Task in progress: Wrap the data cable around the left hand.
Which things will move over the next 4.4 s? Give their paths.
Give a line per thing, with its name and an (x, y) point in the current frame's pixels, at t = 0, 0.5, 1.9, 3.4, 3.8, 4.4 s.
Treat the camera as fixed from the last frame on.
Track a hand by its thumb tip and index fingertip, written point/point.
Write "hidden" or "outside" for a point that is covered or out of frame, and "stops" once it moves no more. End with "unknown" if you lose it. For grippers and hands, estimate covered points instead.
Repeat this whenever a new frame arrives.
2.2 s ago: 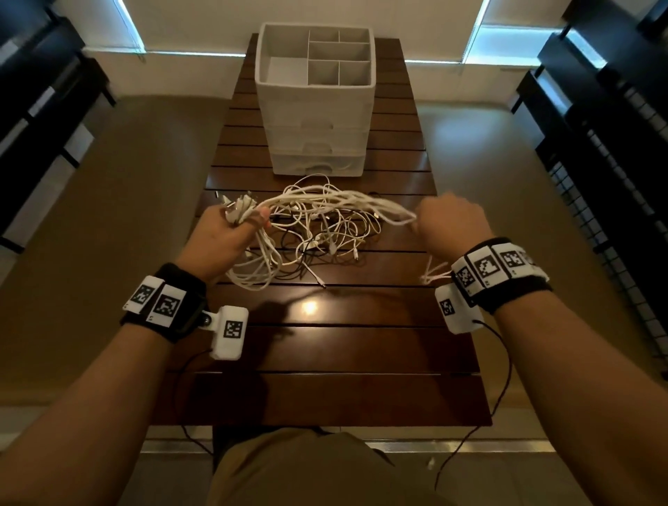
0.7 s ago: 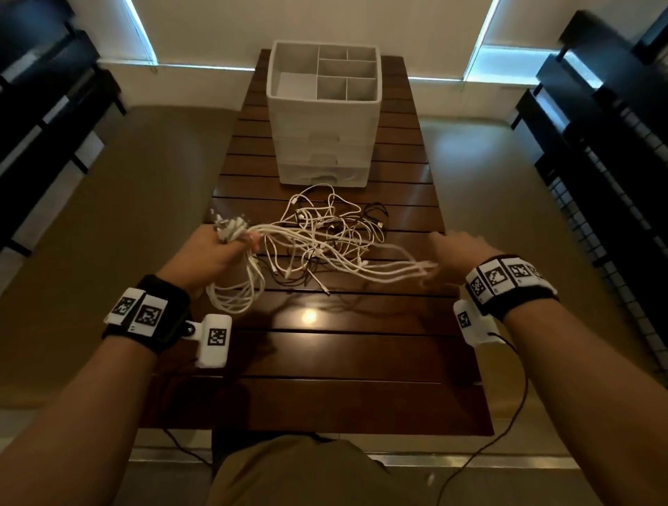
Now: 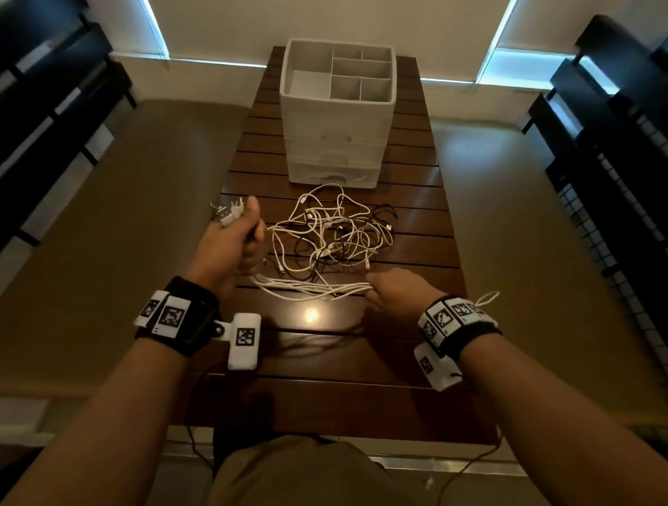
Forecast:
bundle of white data cables: (303, 288) (295, 283) (322, 302) (330, 272) (325, 280) (318, 274)
white data cable: (332, 230) (332, 230) (337, 135) (355, 190) (361, 192) (340, 174)
left hand: (253, 199)/(256, 236) (254, 207)/(241, 244) (293, 224)/(308, 238) (296, 176)/(310, 182) (268, 209)/(268, 213) (325, 163)/(315, 183)
right hand: (366, 289)/(375, 293) (352, 241)/(345, 237) (376, 71)/(364, 84) (402, 200)/(411, 220) (422, 195)/(429, 211) (367, 192)/(348, 178)

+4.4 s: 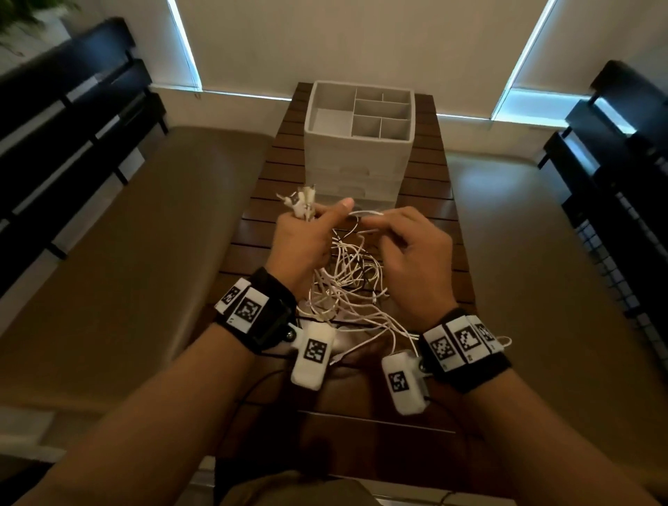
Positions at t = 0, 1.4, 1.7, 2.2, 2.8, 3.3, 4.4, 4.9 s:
bundle of white data cables: (334, 308) (312, 287) (321, 315) (336, 330) (302, 303) (326, 323) (316, 315) (301, 272)
white data cable: (360, 215) (349, 253) (351, 203) (340, 220) (327, 201) (350, 140) (398, 267) hidden
left hand: (345, 202)/(335, 220) (227, 156)/(237, 207) (229, 180)/(237, 227) (345, 227)/(344, 232) (271, 185)/(282, 212) (274, 200)/(282, 226) (241, 195)/(268, 226) (283, 183)/(268, 227)
right hand: (385, 231)/(367, 217) (388, 255)/(392, 266) (399, 165)/(401, 166) (337, 219)/(336, 198) (335, 232)/(331, 237) (365, 161)/(353, 168) (428, 265)/(431, 266) (287, 284)/(285, 265)

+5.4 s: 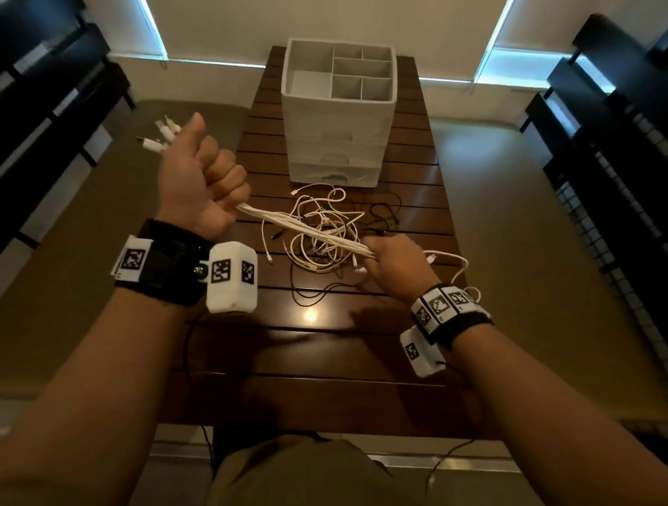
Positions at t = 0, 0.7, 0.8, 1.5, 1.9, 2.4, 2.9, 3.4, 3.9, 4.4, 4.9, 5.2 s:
bundle of white data cables: (303, 230) (299, 231) (298, 231) (332, 236) (333, 238) (334, 234) (328, 227) (325, 230) (333, 235) (330, 288) (316, 262) (321, 265)
left hand: (202, 120)/(199, 171) (172, 109)/(174, 162) (167, 111)/(169, 163) (360, 241)/(358, 245) (352, 253)/(350, 250) (348, 238)/(343, 247) (334, 227)/(324, 249) (327, 232)/(319, 251) (347, 244)/(336, 252) (283, 180)/(279, 214) (301, 170)/(295, 214) (290, 162)/(274, 207)
right hand: (358, 254)/(362, 262) (392, 270)/(408, 288) (392, 271)/(396, 282) (359, 245)/(368, 251) (342, 247)/(346, 237) (343, 244)/(351, 236) (408, 256)/(426, 266) (387, 270)/(395, 197) (336, 269)/(336, 220) (410, 267)/(421, 271) (315, 291)/(314, 230) (335, 292)/(357, 304)

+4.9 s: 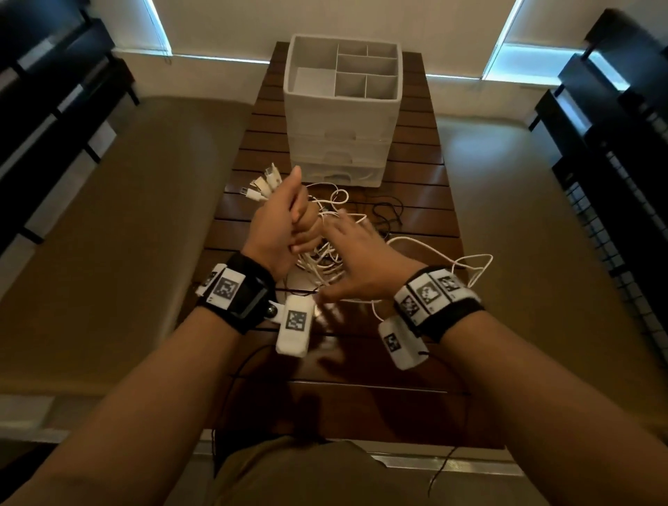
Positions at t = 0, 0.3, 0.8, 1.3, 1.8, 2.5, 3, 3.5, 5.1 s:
bundle of white data cables: (315, 266) (320, 268) (342, 304) (346, 316) (363, 318) (346, 300) (342, 285) (345, 296) (336, 291)
black data cable: (380, 220) (380, 220) (380, 220) (374, 222) (373, 157) (337, 191) (332, 248) (339, 254) (318, 295)
left hand: (301, 171)/(293, 218) (289, 163)/(272, 211) (294, 199)/(275, 231) (307, 222)/(286, 252) (315, 217)/(304, 249) (334, 184)/(342, 210) (323, 171)/(329, 191) (337, 192)/(345, 225) (340, 236)/(348, 229)
right hand: (314, 295)/(315, 232) (335, 296)/(357, 308) (354, 258)/(356, 262) (382, 214)/(386, 195) (398, 126)/(391, 131) (356, 264)/(354, 262) (389, 321)/(388, 327) (354, 200)/(354, 199) (290, 156)/(305, 195)

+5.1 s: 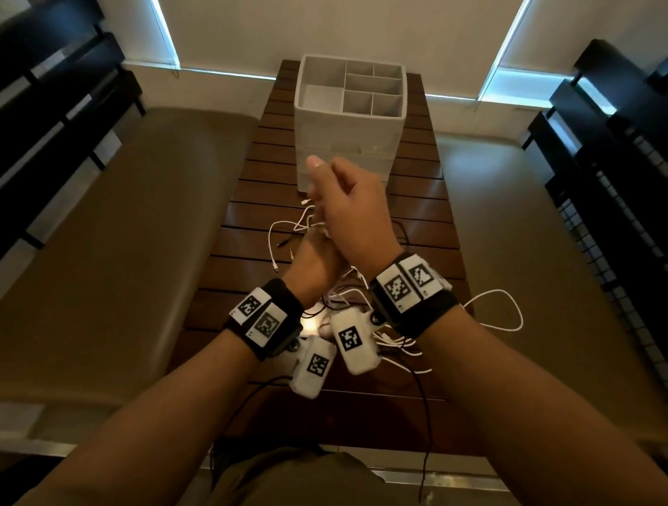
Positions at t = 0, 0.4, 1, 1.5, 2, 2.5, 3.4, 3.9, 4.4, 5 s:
bundle of white data cables: (344, 297) (305, 259) (330, 245) (337, 230) (325, 204) (329, 226) (308, 212) (308, 215) (319, 259) (315, 280)
black data cable: (329, 300) (319, 271) (334, 297) (350, 227) (392, 242) (335, 295) (396, 234) (274, 280) (284, 300) (288, 314)
left hand: (350, 244)/(357, 237) (291, 165)/(274, 203) (354, 232)/(346, 243) (356, 233)/(341, 247) (316, 211)/(311, 236) (312, 221)/(307, 245) (285, 216)/(284, 237) (296, 232)/(294, 251) (320, 259)/(309, 280) (326, 284)/(315, 295)
right hand: (309, 167)/(320, 204) (296, 276)/(317, 287) (356, 240)/(369, 248) (343, 251)/(353, 252) (400, 232)/(408, 249) (376, 258)/(364, 284) (407, 230)/(432, 244) (399, 241)/(415, 251) (454, 267)/(456, 279) (352, 301)/(351, 230)

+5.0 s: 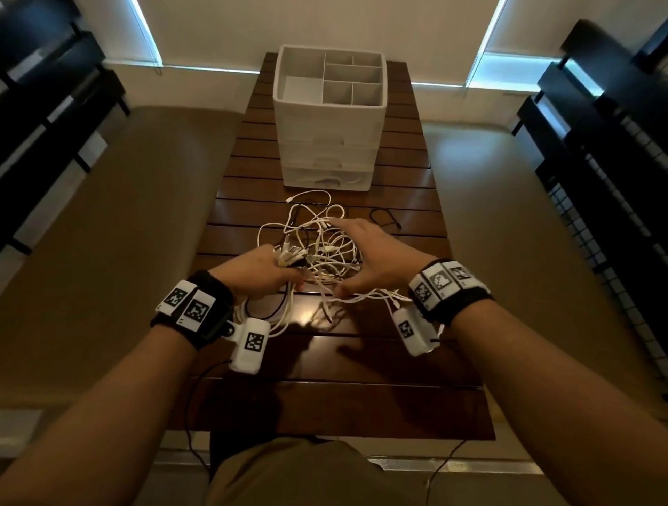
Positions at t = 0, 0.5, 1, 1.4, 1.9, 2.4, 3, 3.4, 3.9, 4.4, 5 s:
bundle of white data cables: (297, 273) (302, 279) (304, 274) (304, 264) (306, 247) (324, 283) (337, 314) (336, 311) (344, 307) (341, 282) (331, 296)
black data cable: (271, 308) (297, 247) (304, 246) (309, 249) (308, 245) (326, 286) (337, 301) (334, 299) (338, 293) (361, 266) (343, 283)
black data cable: (384, 218) (384, 218) (384, 218) (384, 218) (384, 218) (384, 218) (373, 219) (370, 224) (367, 162) (349, 199) (336, 221)
left hand: (308, 276)/(298, 288) (278, 190)/(281, 222) (260, 161)/(266, 196) (253, 141)/(262, 185) (277, 154)/(277, 204) (295, 195)/(279, 231) (284, 227)/(266, 255) (287, 230)/(267, 258) (286, 220)/(272, 253) (311, 180)/(304, 204) (339, 225)/(326, 237)
right hand: (335, 293)/(332, 222) (352, 268)/(368, 276) (345, 275)/(346, 257) (348, 300)/(322, 254) (299, 264)/(307, 268) (354, 307)/(384, 310) (381, 204)/(372, 208) (367, 233)/(369, 229) (369, 156)/(373, 154) (334, 185)/(331, 180) (316, 232)/(325, 219)

